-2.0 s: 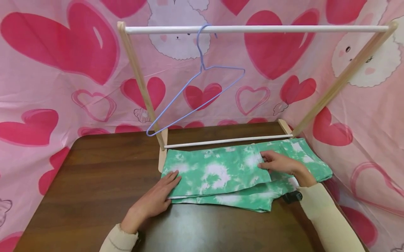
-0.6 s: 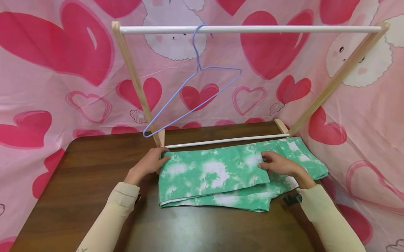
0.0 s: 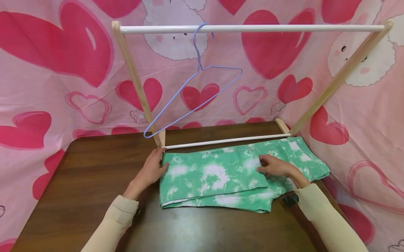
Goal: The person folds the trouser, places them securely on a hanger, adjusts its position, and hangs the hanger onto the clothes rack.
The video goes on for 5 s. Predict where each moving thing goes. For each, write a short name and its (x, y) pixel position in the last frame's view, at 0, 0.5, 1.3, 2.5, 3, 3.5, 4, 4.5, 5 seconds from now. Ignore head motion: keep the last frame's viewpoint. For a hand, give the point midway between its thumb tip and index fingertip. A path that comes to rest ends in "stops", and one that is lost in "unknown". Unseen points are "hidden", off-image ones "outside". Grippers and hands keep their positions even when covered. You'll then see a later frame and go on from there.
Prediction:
green and white tie-dye trousers: (235, 175) (236, 175) (234, 175) (200, 182) (186, 183) (182, 186) stops
left hand: (166, 157) (163, 176) (164, 176) (122, 176) (104, 177) (96, 181) (90, 182) (97, 184) (110, 185)
right hand: (258, 170) (258, 165) (254, 168) (224, 179) (208, 181) (203, 184) (199, 185) (197, 178) (197, 172)

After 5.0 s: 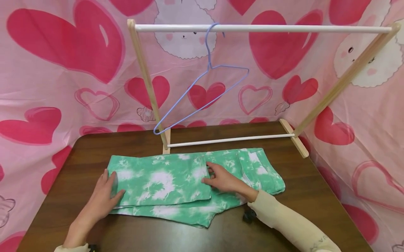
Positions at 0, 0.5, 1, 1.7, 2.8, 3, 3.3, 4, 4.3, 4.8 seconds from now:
green and white tie-dye trousers: (188, 186) (190, 185) (194, 184) (201, 182) (209, 182) (208, 182) stops
left hand: (117, 184) (130, 188) (137, 187) (147, 188) (153, 188) (152, 188) unknown
right hand: (203, 171) (205, 165) (215, 159) (237, 156) (266, 153) (267, 155) (268, 158) (267, 167) (266, 171) (267, 171)

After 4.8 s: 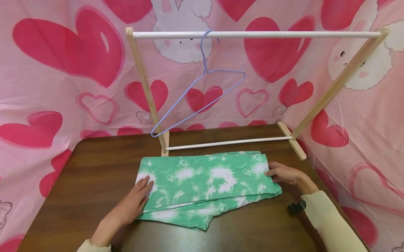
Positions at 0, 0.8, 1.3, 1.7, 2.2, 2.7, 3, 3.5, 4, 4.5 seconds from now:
left hand: (150, 193) (160, 205) (164, 209) (160, 210) (161, 209) (159, 211) (151, 212) (150, 211) (150, 218) (153, 219)
right hand: (264, 173) (265, 166) (261, 159) (262, 156) (259, 157) (254, 167) (236, 196) (234, 197) (236, 198) (237, 199)

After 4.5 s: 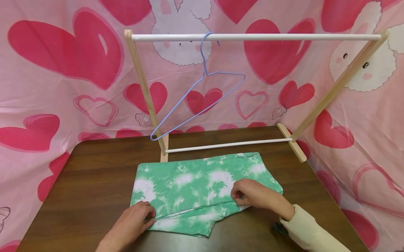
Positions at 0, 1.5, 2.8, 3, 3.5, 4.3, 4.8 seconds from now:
left hand: (152, 224) (150, 224) (150, 225) (150, 224) (147, 223) (150, 225) (156, 202)
right hand: (238, 203) (185, 212) (201, 167) (200, 167) (201, 168) stops

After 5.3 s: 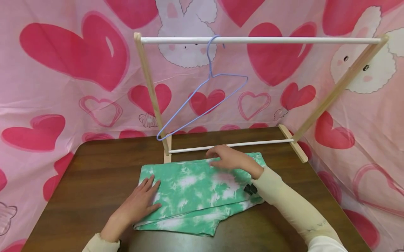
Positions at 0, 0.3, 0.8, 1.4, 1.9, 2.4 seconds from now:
light blue wire hanger: (206, 97) (206, 97) (206, 97) (206, 97) (208, 100) (221, 102)
right hand: (207, 162) (210, 155) (211, 118) (211, 79) (208, 79) (215, 77)

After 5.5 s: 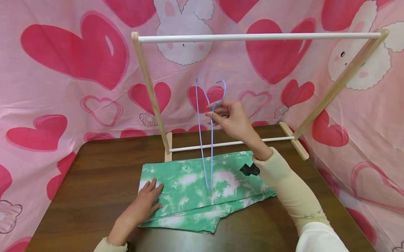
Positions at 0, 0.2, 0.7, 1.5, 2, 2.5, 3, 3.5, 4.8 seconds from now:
light blue wire hanger: (206, 130) (205, 132) (201, 140) (194, 154) (190, 162) (189, 171) (187, 179) (186, 181) (184, 181)
right hand: (207, 112) (206, 115) (204, 124) (199, 142) (196, 150) (196, 157) (194, 165) stops

